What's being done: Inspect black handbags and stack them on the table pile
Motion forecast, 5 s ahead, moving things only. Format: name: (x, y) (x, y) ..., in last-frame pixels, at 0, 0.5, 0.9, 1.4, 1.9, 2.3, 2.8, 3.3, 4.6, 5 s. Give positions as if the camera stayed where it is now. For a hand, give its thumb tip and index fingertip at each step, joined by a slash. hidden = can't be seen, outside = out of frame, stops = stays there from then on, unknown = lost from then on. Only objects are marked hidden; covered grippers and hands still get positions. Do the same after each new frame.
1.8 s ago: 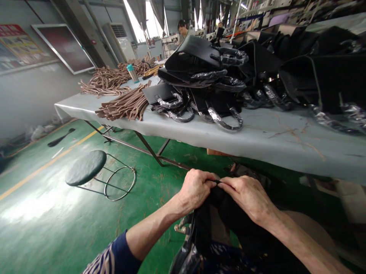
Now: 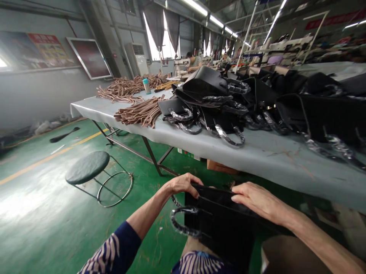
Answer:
black handbag with plastic-wrapped handles: (218, 222) (228, 229) (230, 229) (230, 231) (234, 232) (237, 235) (238, 237) (241, 238) (231, 233) (229, 232)
left hand: (199, 199)/(202, 193) (210, 210)/(210, 203) (211, 211)/(212, 204) (211, 196)/(210, 204) (214, 199)/(212, 208) (213, 205)/(216, 212) (223, 206)/(217, 215) (224, 205)/(218, 215) (201, 185)/(208, 195) (209, 201)/(211, 201)
right hand: (232, 194)/(246, 204) (235, 201)/(234, 208) (235, 202)/(240, 215) (234, 202)/(237, 214) (229, 201)/(236, 216) (226, 206)/(236, 215) (225, 206)/(239, 212) (230, 198)/(231, 212) (222, 200)/(225, 213) (220, 200)/(224, 213)

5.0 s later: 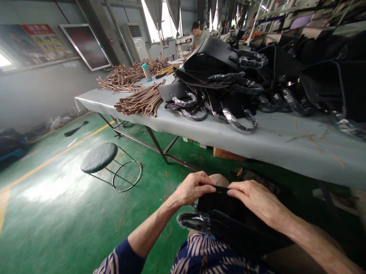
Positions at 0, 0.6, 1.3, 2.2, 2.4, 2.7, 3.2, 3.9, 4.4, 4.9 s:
black handbag with plastic-wrapped handles: (237, 221) (238, 225) (246, 224) (255, 225) (258, 225) (239, 212) (212, 223) (223, 225) (228, 218) (226, 220)
left hand: (215, 190)/(217, 190) (218, 191)/(219, 194) (221, 189)/(219, 194) (204, 186)/(203, 173) (219, 204)/(223, 182) (217, 196)/(219, 188) (198, 198)/(202, 196) (207, 192)/(213, 193) (197, 192)/(212, 179) (203, 196)/(203, 193)
right hand: (228, 189)/(232, 202) (219, 189)/(227, 202) (253, 194)/(256, 204) unknown

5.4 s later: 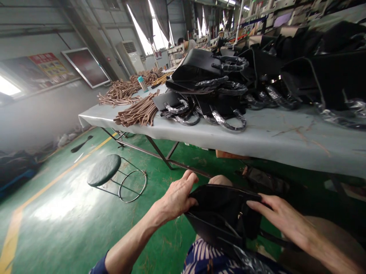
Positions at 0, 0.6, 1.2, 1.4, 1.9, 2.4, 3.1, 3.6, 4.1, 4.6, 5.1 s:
left hand: (198, 201)/(199, 186) (192, 191)/(196, 188) (198, 201)/(201, 191) (198, 201)/(200, 191) (196, 196)/(197, 192) (193, 184)/(194, 188) (195, 195)/(197, 193) (206, 189)/(206, 185) (203, 185)/(203, 187) (207, 185)/(206, 187) (207, 186)/(209, 189)
right hand: (246, 200)/(246, 209) (238, 204)/(240, 213) (246, 202)/(248, 213) (243, 200)/(244, 210) (238, 202)/(238, 209) (235, 203)/(236, 210) (241, 195)/(242, 207) (242, 198)/(243, 208) (242, 194)/(238, 184) (239, 189)/(237, 192) (233, 188)/(231, 192)

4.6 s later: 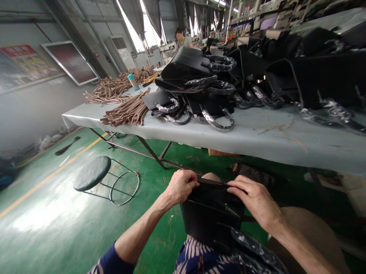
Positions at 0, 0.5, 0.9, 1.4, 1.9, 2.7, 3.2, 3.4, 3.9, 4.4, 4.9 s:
black handbag with plastic-wrapped handles: (212, 215) (214, 218) (215, 218) (215, 215) (215, 217) (214, 217) (215, 218) (216, 219) (235, 206) (241, 197) (231, 233)
left hand: (197, 184)/(196, 187) (197, 185)/(199, 188) (202, 186)/(200, 188) (200, 183)/(201, 187) (200, 183)/(200, 188) (198, 184)/(199, 188) (200, 184)/(199, 187) (202, 185)/(201, 189) (202, 176)/(197, 167) (220, 187)/(196, 156) (190, 204)/(205, 188)
right hand: (228, 187)/(225, 189) (222, 186)/(220, 190) (223, 187)/(225, 191) (221, 183)/(230, 191) (215, 183)/(214, 188) (210, 182)/(209, 187) (210, 183)/(210, 187) (207, 184)/(206, 188) (218, 166)/(219, 172) (233, 156)/(231, 159) (228, 186)/(237, 196)

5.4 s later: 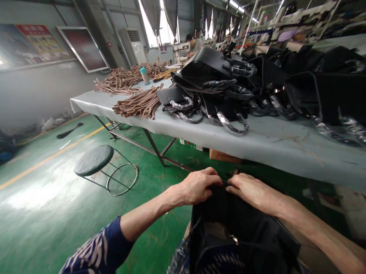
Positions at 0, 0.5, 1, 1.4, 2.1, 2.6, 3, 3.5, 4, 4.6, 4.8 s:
black handbag with plastic-wrapped handles: (237, 232) (238, 230) (239, 229) (239, 230) (242, 232) (245, 233) (246, 233) (240, 226) (221, 215) stops
left hand: (209, 192)/(223, 188) (217, 190)/(217, 190) (215, 186)/(214, 189) (217, 187)/(215, 189) (217, 186)/(216, 189) (217, 187)/(217, 189) (219, 187)/(218, 182) (226, 206)/(214, 168) (213, 192)/(213, 170) (212, 177)/(211, 179) (213, 176)/(210, 180)
right hand: (229, 188)/(231, 191) (230, 187)/(233, 192) (228, 187)/(234, 193) (228, 187)/(230, 190) (229, 185)/(234, 192) (229, 187)/(237, 194) (228, 184)/(230, 191) (224, 181)/(226, 189) (225, 175)/(227, 181) stops

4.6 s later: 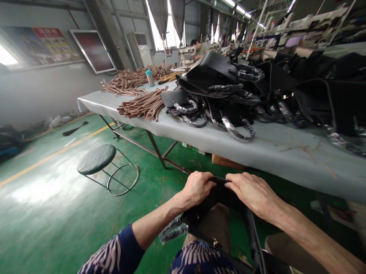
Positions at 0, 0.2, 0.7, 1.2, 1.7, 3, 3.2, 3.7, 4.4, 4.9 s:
black handbag with plastic-wrapped handles: (222, 227) (222, 227) (223, 233) (223, 232) (212, 210) (237, 239) stops
left hand: (214, 184)/(213, 185) (216, 183)/(212, 186) (216, 187)/(212, 191) (217, 186)/(211, 190) (224, 178)/(219, 180) (205, 203)/(215, 192) (209, 199)/(219, 200) (214, 200)/(216, 203) stops
right hand: (228, 183)/(231, 190) (228, 184)/(230, 190) (224, 189)/(224, 190) (225, 186)/(223, 189) (227, 173)/(230, 182) (245, 212)/(252, 227) (243, 211)/(249, 227) (242, 211)/(250, 227) (229, 204)/(229, 208) (227, 202)/(231, 211)

